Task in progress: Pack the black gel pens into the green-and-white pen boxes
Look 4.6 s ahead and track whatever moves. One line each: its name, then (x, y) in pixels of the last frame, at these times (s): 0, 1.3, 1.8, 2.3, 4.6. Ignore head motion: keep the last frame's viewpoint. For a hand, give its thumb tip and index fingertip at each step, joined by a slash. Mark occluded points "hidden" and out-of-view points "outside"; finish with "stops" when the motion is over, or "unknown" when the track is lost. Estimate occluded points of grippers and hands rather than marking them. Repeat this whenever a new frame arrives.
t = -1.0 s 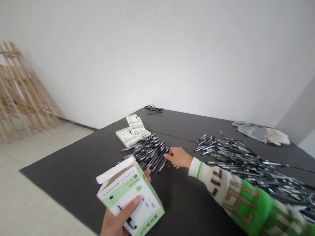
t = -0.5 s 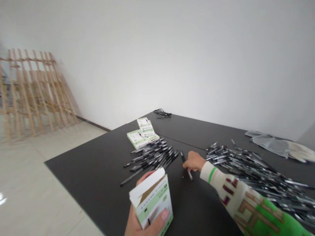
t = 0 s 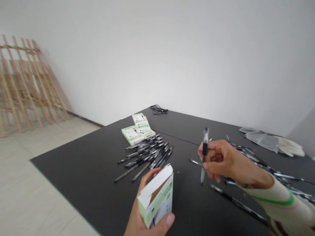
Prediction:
green-and-white pen box: (157, 199) (177, 206) (162, 199) (150, 192) (152, 198)
black gel pen: (164, 160) (164, 160) (162, 165) (170, 164) hidden
left hand: (171, 210)/(154, 173) (199, 221)/(175, 169) unknown
right hand: (204, 168)/(203, 163) (190, 178)/(198, 192) (170, 158)/(164, 156) (177, 167)/(176, 163) (193, 155)/(189, 158)

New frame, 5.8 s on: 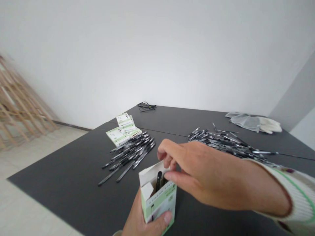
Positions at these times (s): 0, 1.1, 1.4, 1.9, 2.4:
green-and-white pen box: (159, 199) (95, 219) (114, 211) (133, 200) (148, 199)
bunch of black gel pens: hidden (150, 156) (156, 158) (172, 135) (163, 153)
left hand: (171, 207)/(162, 177) (109, 213)/(110, 191) (122, 206)/(123, 186) (138, 203)/(133, 171) (157, 214)/(149, 172)
right hand: (168, 178)/(164, 173) (153, 155)/(149, 156) (160, 156)/(157, 157) (170, 131)/(164, 136) (161, 154)/(153, 158)

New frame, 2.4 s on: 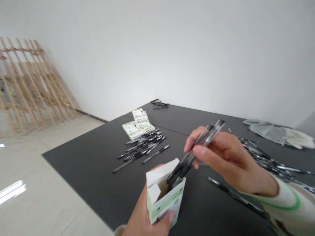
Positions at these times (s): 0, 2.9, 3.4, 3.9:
green-and-white pen box: (166, 195) hidden hidden (130, 193)
right hand: (194, 152)/(185, 156) (169, 177)/(152, 172) (160, 186)/(152, 176) (176, 145)/(172, 145)

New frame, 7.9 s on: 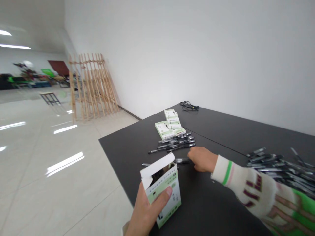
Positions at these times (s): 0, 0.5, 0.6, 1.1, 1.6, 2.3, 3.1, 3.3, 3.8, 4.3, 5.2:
green-and-white pen box: (162, 191) (185, 189) (188, 191) (195, 196) (197, 197) (200, 198) (201, 200) (200, 200) (175, 200) (147, 200) (178, 196)
bunch of black gel pens: (183, 161) (260, 134) (283, 153) (255, 172) (231, 157) (213, 172) (217, 171) hidden hidden hidden hidden
left hand: (168, 186)/(161, 169) (196, 194)/(187, 171) (202, 198)/(193, 174) (212, 216)/(193, 176) unknown
right hand: (196, 163)/(193, 162) (221, 153)/(220, 152) (227, 173)/(225, 171) (225, 184)/(222, 182) (216, 184)/(210, 178) (214, 184)/(214, 170) (215, 174)/(229, 186) (215, 171)/(233, 187) (221, 168)/(218, 174) (182, 174)/(180, 167) unknown

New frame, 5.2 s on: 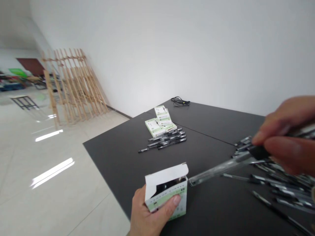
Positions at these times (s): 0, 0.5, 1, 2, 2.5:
green-and-white pen box: (167, 193) (170, 194) (173, 195) (166, 193) (158, 180)
black gel pen: hidden (252, 151) (198, 180) hidden hidden

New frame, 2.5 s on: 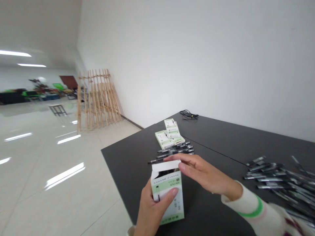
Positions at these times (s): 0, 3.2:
green-and-white pen box: (167, 192) (206, 194)
left hand: (176, 187)/(169, 175) (215, 205)/(196, 180)
right hand: (176, 166)/(164, 162) (209, 187)/(198, 177)

